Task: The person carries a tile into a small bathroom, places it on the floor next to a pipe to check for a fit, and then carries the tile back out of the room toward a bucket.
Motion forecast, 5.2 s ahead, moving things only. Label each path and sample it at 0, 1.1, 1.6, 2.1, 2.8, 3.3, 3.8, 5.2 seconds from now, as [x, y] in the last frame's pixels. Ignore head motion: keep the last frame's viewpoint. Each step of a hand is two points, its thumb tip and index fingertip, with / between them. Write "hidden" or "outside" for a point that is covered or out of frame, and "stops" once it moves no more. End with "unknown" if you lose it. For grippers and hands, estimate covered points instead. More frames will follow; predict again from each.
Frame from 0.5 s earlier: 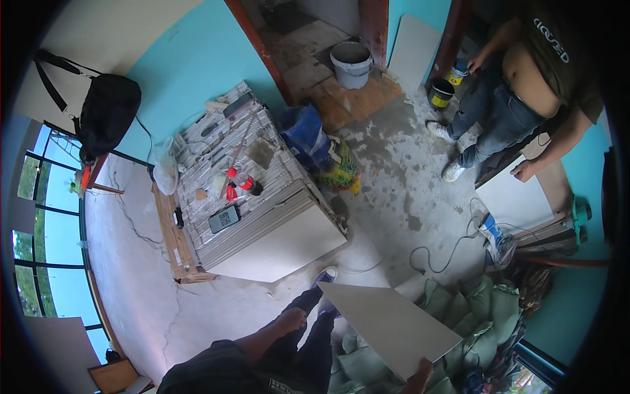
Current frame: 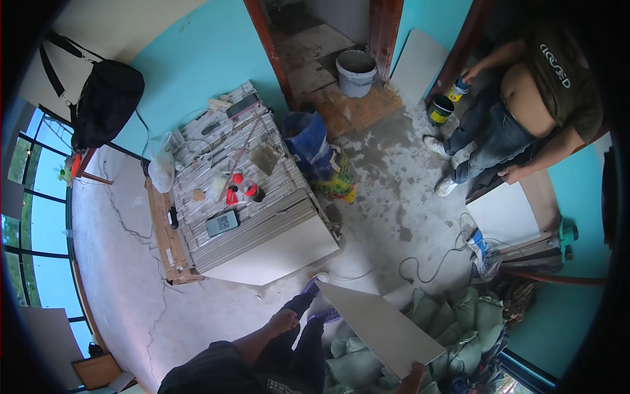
large beige ceramic tile: [384, 327] [396, 329] [356, 327] [398, 325] [437, 320] [435, 328] [425, 327] [430, 196]
left hand: [294, 315]/[298, 316] [368, 321]/[365, 328] [330, 318]/[329, 317] [342, 335]/[345, 339] [333, 314]/[332, 315] [339, 315]/[335, 315] [334, 312]/[329, 310] [339, 266]/[336, 263]
right hand: [412, 362]/[410, 360] [409, 365]/[406, 357] [389, 358]/[387, 351] [406, 346]/[408, 338] [439, 338]/[438, 335] [426, 349]/[425, 347] [417, 356]/[418, 355] [437, 347]/[448, 344]

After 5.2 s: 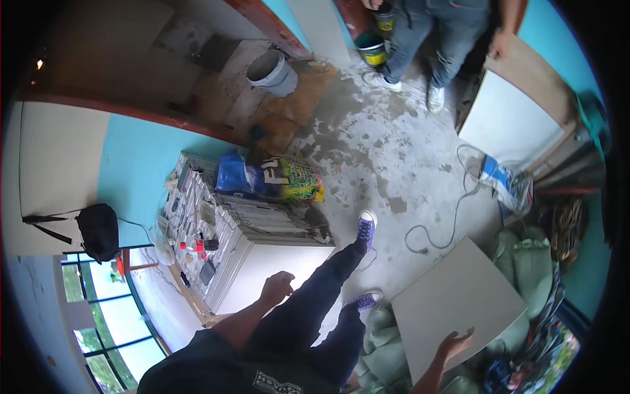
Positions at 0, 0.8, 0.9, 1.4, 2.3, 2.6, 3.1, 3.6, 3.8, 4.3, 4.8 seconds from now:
green sponge: hidden hidden hidden hidden [386, 58] [388, 58] [392, 57] [389, 54] [387, 52] [384, 49] [316, 45]
left hand: [293, 283]/[293, 280] [272, 216]/[276, 220] [272, 215]/[277, 221] [302, 206]/[305, 214] [288, 208]/[296, 215] [286, 202]/[295, 209] [282, 159]/[288, 170] [282, 162]/[288, 174] [282, 158]/[289, 168] [262, 166]/[266, 173] [222, 121]/[228, 124]
right hand: [458, 335]/[473, 327] [370, 63]/[373, 62] [375, 50]/[380, 50] [384, 56]/[389, 58] [379, 50]/[384, 56] [381, 58]/[386, 62] [386, 54]/[387, 54] [391, 56]/[401, 59] [400, 60]/[403, 60] [383, 39]/[387, 46] [323, 30]/[314, 41]

